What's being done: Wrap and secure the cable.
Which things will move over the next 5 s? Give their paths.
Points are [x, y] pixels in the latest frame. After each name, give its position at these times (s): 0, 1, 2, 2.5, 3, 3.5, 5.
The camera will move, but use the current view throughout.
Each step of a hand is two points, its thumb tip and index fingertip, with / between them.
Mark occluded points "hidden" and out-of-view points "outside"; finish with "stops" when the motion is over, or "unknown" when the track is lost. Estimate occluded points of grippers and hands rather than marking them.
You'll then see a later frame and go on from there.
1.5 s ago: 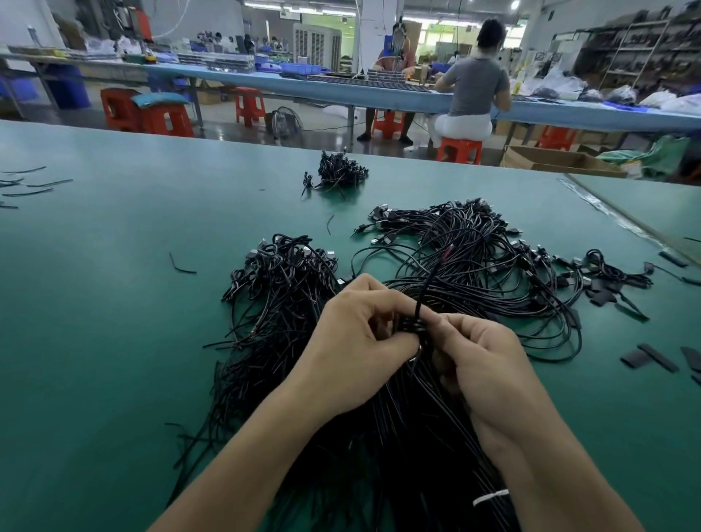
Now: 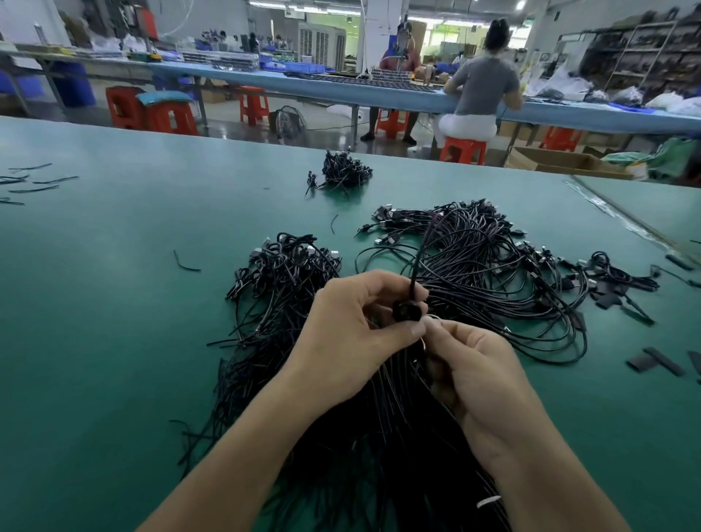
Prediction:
black USB cable: [406, 313] [295, 252] hidden hidden hidden hidden hidden
left hand: [421, 326]/[428, 295] [309, 282]/[330, 267] [363, 310]/[393, 287] [368, 324]/[388, 293] [398, 359]/[390, 333] [405, 369]/[386, 333] unknown
right hand: [418, 319]/[409, 338] [390, 362]/[388, 351] [424, 352]/[405, 319] [423, 358]/[399, 339] [395, 353]/[394, 344] [412, 316]/[411, 334] [506, 347]/[510, 369]

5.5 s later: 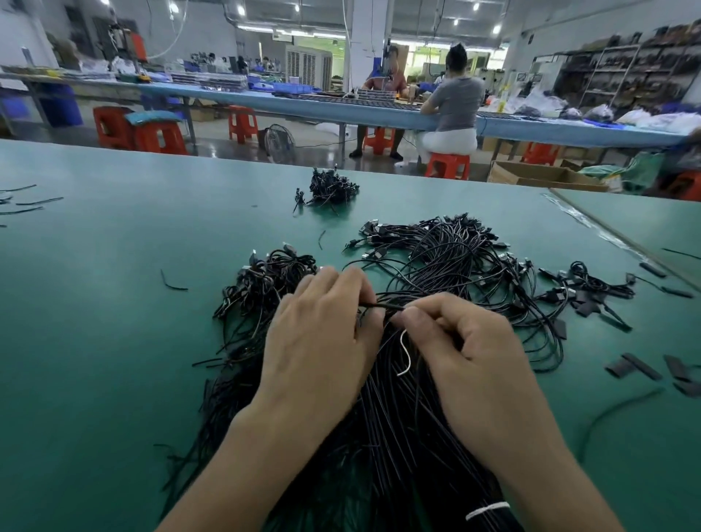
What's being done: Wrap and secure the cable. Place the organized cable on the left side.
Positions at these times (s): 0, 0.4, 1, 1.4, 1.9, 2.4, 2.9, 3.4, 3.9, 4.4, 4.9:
black USB cable: [386, 308] [431, 329] [361, 405] [356, 402] [422, 399] [359, 387] [384, 403] [385, 421] [385, 433] [393, 461] [390, 413]
left hand: [383, 306]/[370, 307] [445, 346]/[419, 432] [358, 304]/[406, 317] [356, 320]/[388, 324] [424, 371]/[419, 482] [353, 305]/[392, 312] [412, 371]/[377, 444] [406, 371]/[418, 423] [419, 398]/[370, 456] [425, 371]/[448, 452] [399, 347]/[397, 431]
right hand: [405, 307]/[389, 323] [449, 303]/[442, 313] [370, 408]/[362, 406] [368, 426]/[358, 426] [438, 399]/[428, 393] [391, 421]/[379, 424] [418, 404]/[403, 397] [381, 437]/[391, 432] [403, 424]/[408, 428] [420, 399]/[426, 416] [412, 386]/[423, 374]

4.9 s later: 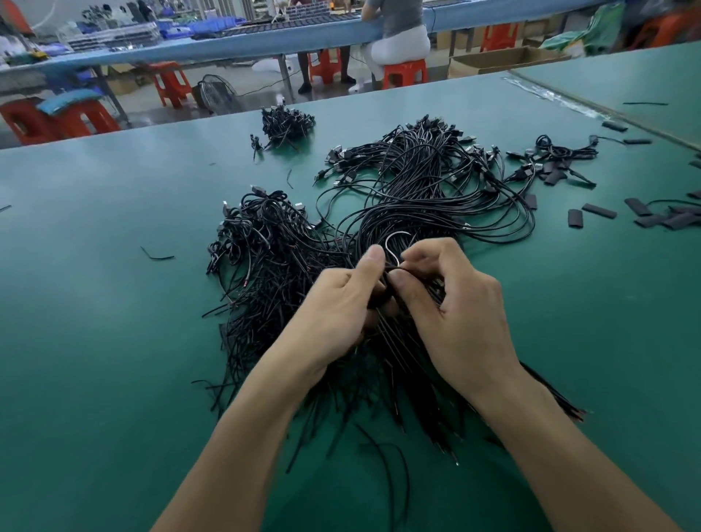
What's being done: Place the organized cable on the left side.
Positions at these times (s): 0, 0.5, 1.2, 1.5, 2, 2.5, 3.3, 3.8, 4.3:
black USB cable: [381, 296] [318, 254] [315, 244] [316, 243] [310, 240] [418, 271] [379, 277] [377, 306] [376, 331]
left hand: [377, 242]/[390, 308] [320, 224]/[320, 288] [310, 218]/[306, 291] [305, 217]/[303, 289] [294, 221]/[305, 272] [406, 250]/[409, 303] [369, 244]/[364, 304] [433, 296]/[424, 338] [394, 367]/[392, 339]
right hand: [394, 269]/[402, 258] [347, 343]/[347, 329] [352, 334]/[354, 335] [360, 318]/[360, 320] [400, 282]/[394, 268] [420, 260]/[414, 262] [385, 289]/[373, 291] [384, 309]/[368, 308] [375, 307]/[368, 316]

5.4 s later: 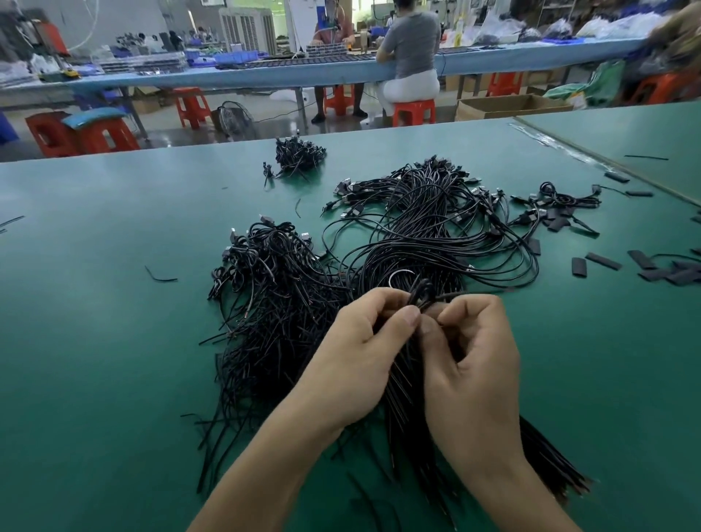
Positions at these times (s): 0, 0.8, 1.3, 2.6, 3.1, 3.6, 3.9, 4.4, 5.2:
black USB cable: [418, 301] [421, 297] [416, 305] [428, 301] [415, 310] [417, 345] [429, 312] [287, 211] [266, 234]
black twist tie: [423, 312] [415, 321] [410, 327] [421, 323] hidden hidden hidden hidden hidden
left hand: [413, 309]/[424, 309] [424, 303]/[413, 330] [412, 326]/[409, 297] [416, 319]/[423, 342] [425, 322]/[429, 323] [409, 320]/[440, 333] [418, 339]/[422, 303] [305, 225]/[293, 216] [337, 241]/[343, 239]
right hand: [420, 315]/[437, 321] [408, 328]/[439, 337] [411, 327]/[441, 337] [424, 320]/[464, 342] [402, 331]/[441, 350] [418, 326]/[451, 336] [426, 318]/[459, 336] [411, 340]/[404, 325] [394, 295]/[414, 294]

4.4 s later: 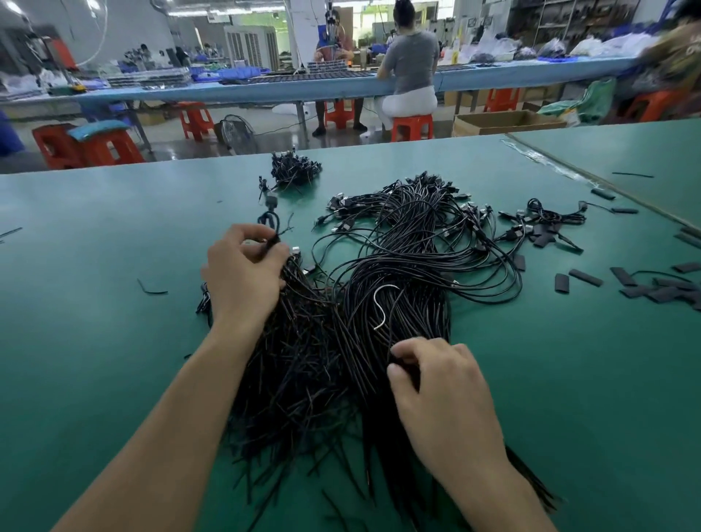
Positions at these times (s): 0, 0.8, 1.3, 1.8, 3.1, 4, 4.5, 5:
black USB cable: [268, 228] [244, 251] stops
black USB cable: hidden hidden [393, 288] [292, 331] [349, 210] [377, 246] [317, 296] [347, 300]
left hand: [288, 241]/[277, 232] [319, 257]/[323, 255] [337, 291]/[341, 279] [344, 290]/[352, 292] [305, 236]/[291, 259] [367, 279]/[355, 348] [314, 253]/[342, 244] [352, 252]/[363, 327]
right hand: [388, 355]/[383, 341] [376, 310]/[396, 308] [399, 288]/[393, 299] [295, 364]/[299, 375] [430, 200]/[404, 236] [428, 222]/[409, 234] [329, 321]/[336, 344] [369, 258]/[371, 280]

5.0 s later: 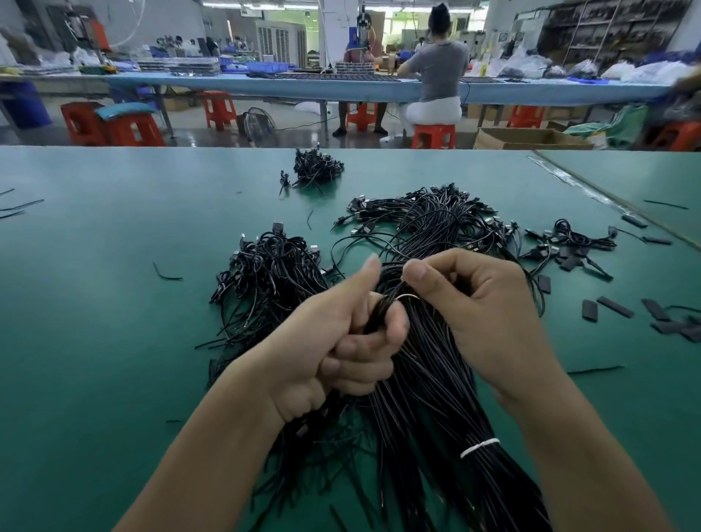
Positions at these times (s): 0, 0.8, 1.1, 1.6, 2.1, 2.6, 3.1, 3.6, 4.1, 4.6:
black USB cable: [383, 307] [375, 305] [341, 289] [380, 319] [377, 337] [378, 319] [309, 262] [316, 264] [355, 271] [357, 279]
black twist tie: hidden hidden hidden hidden hidden hidden hidden hidden [407, 266] [317, 257]
left hand: [392, 258]/[401, 338] [401, 266]/[400, 328] [316, 217]/[366, 217] [397, 273]/[391, 345] [393, 271]/[383, 338] [372, 255]/[396, 325] [303, 234]/[289, 296] [312, 229]/[290, 295] [351, 235]/[350, 304] [344, 248]/[371, 263]
right hand: [412, 266]/[408, 288] [415, 263]/[413, 279] [352, 326]/[355, 349] [388, 301]/[397, 303] [383, 299]/[394, 299] [375, 282]/[384, 286] [334, 367]/[337, 361] [318, 366]/[320, 363] [421, 264]/[412, 275] [362, 287]/[350, 293]

